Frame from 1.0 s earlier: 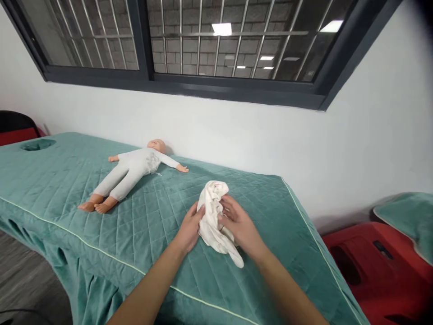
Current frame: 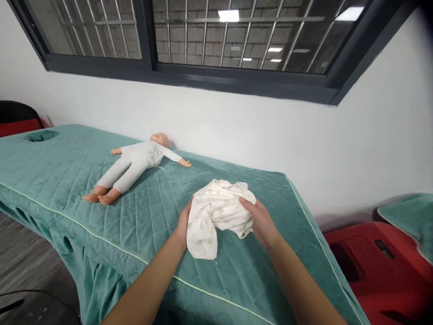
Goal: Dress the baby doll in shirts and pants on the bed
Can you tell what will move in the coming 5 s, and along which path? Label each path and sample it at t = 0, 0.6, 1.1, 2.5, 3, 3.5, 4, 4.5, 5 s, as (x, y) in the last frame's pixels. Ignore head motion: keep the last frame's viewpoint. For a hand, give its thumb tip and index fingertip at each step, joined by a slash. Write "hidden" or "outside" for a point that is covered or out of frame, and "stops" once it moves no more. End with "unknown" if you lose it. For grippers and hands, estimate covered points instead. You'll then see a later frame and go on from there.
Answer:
white patterned baby shirt: (206, 218) (205, 224) (207, 222) (215, 222) (216, 225) (223, 227) (229, 215) (227, 192) (216, 233)
white patterned baby pants: (237, 209) (269, 224) (252, 233) (287, 223) (300, 231) stops
left hand: (199, 196)/(212, 198) (198, 201)/(204, 206) (198, 202)/(209, 200) (200, 201)/(207, 203) (221, 194)/(213, 186) (226, 191)/(234, 194) (211, 167)/(226, 163) (183, 160)/(186, 153) (184, 190)/(188, 186)
right hand: (241, 196)/(236, 191) (281, 200)/(266, 195) (244, 225)/(246, 210) (283, 223)/(284, 216) (253, 216)/(257, 195) (227, 190)/(219, 187) (255, 166)/(246, 168) (290, 189)/(281, 189) (253, 196)/(248, 192)

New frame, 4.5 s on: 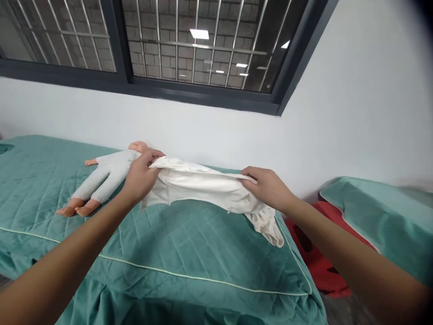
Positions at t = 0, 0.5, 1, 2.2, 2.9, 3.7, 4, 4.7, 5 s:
white patterned baby shirt: (200, 186) (195, 223) (189, 225) (195, 197) (195, 199) (196, 198) (196, 197) (193, 196) (193, 195)
left hand: (162, 163)/(164, 157) (165, 190)/(168, 187) (182, 199)/(181, 191) (189, 179)/(183, 172) (187, 179)/(182, 174) (188, 182)/(182, 176) (188, 183)/(182, 177) (183, 179)/(179, 177) (183, 179)/(179, 178)
right hand: (244, 178)/(239, 179) (223, 189)/(220, 186) (193, 205)/(202, 197) (202, 183)/(211, 176) (203, 184)/(212, 180) (203, 183)/(211, 178) (203, 183)/(211, 178) (200, 194)/(208, 187) (199, 195)/(208, 187)

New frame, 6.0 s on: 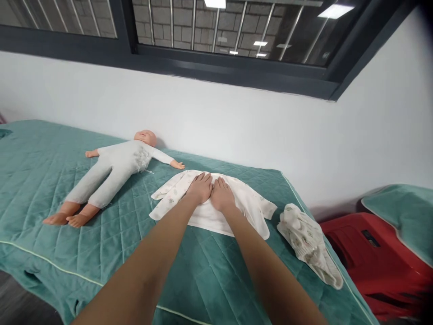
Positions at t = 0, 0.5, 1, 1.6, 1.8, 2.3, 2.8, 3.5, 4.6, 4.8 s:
left hand: (212, 184)/(213, 177) (211, 184)/(210, 177) (208, 191)/(202, 182) (169, 211)/(171, 198) (167, 213)/(173, 201) (167, 205)/(171, 204) (164, 197)/(157, 183) (166, 192)/(166, 191) (155, 177)/(155, 172) (159, 178)/(156, 172)
right hand: (214, 187)/(216, 180) (216, 184)/(223, 179) (214, 193)/(221, 185) (200, 194)/(205, 180) (193, 174)/(199, 167) (190, 171)/(190, 165) (204, 176)/(205, 173) stops

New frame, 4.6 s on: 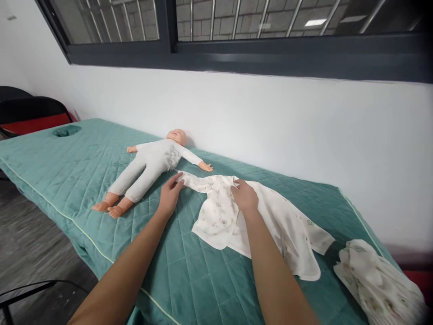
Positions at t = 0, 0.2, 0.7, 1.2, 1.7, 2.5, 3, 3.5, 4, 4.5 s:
white patterned baby shirt: (242, 220) (242, 220) (243, 219) (244, 220) (249, 223) (246, 220) (248, 221) (248, 222) (254, 221) (250, 222)
left hand: (183, 180)/(183, 174) (186, 181)/(184, 174) (177, 176)/(182, 166) (200, 185)/(201, 178) (209, 245)/(223, 231) (207, 230)/(214, 225) (200, 229)/(209, 220) (187, 216)/(182, 204) (207, 233)/(214, 236) (207, 229)/(211, 232)
right hand: (235, 187)/(235, 181) (235, 187)/(235, 181) (235, 187)/(234, 182) (234, 188)/(238, 182) (242, 194)/(240, 185) (240, 191)/(236, 186) (238, 186)/(233, 184) (223, 191)/(217, 184) (217, 205)/(209, 195) (290, 204)/(285, 197)

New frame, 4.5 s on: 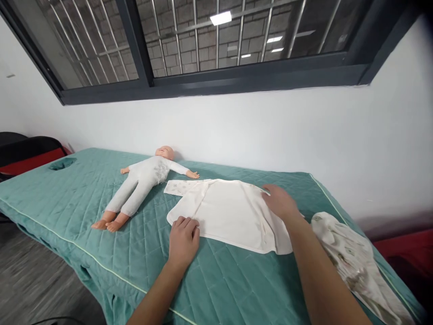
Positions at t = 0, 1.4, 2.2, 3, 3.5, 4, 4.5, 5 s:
white patterned baby shirt: (230, 213) (223, 206) (223, 206) (223, 206) (258, 224) (194, 218) (208, 215) (206, 215)
baby doll: (150, 172) (150, 172) (155, 169) (228, 194) (225, 196) (231, 199) (245, 204) (248, 206)
left hand: (195, 226)/(199, 228) (122, 191)/(124, 185) (134, 169)/(143, 177) (214, 196)/(218, 198) (199, 195)/(203, 189) (198, 189)/(202, 190) (190, 185)/(192, 186) (186, 184)/(187, 185)
right hand: (264, 193)/(261, 188) (176, 181)/(178, 174) (162, 148)/(177, 145) unknown

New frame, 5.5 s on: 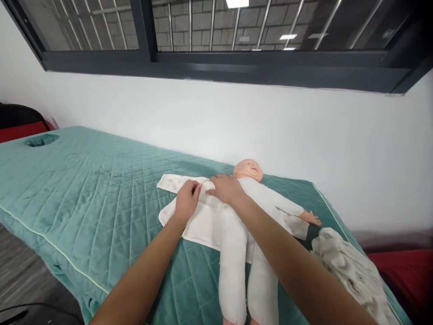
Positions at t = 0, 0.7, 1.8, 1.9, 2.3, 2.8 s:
white patterned baby shirt: (204, 219) (200, 217) (212, 192) (212, 198) (210, 203) (210, 207)
baby doll: (245, 212) (244, 208) (224, 201) stops
left hand: (198, 185)/(199, 187) (196, 193)/(188, 192) (242, 214)/(248, 207) (236, 231)/(247, 222) (196, 230)/(195, 217) (192, 231)/(194, 225)
right hand: (209, 189)/(213, 183) (276, 199)/(279, 197) (244, 197)/(248, 186) (245, 198)/(249, 186) stops

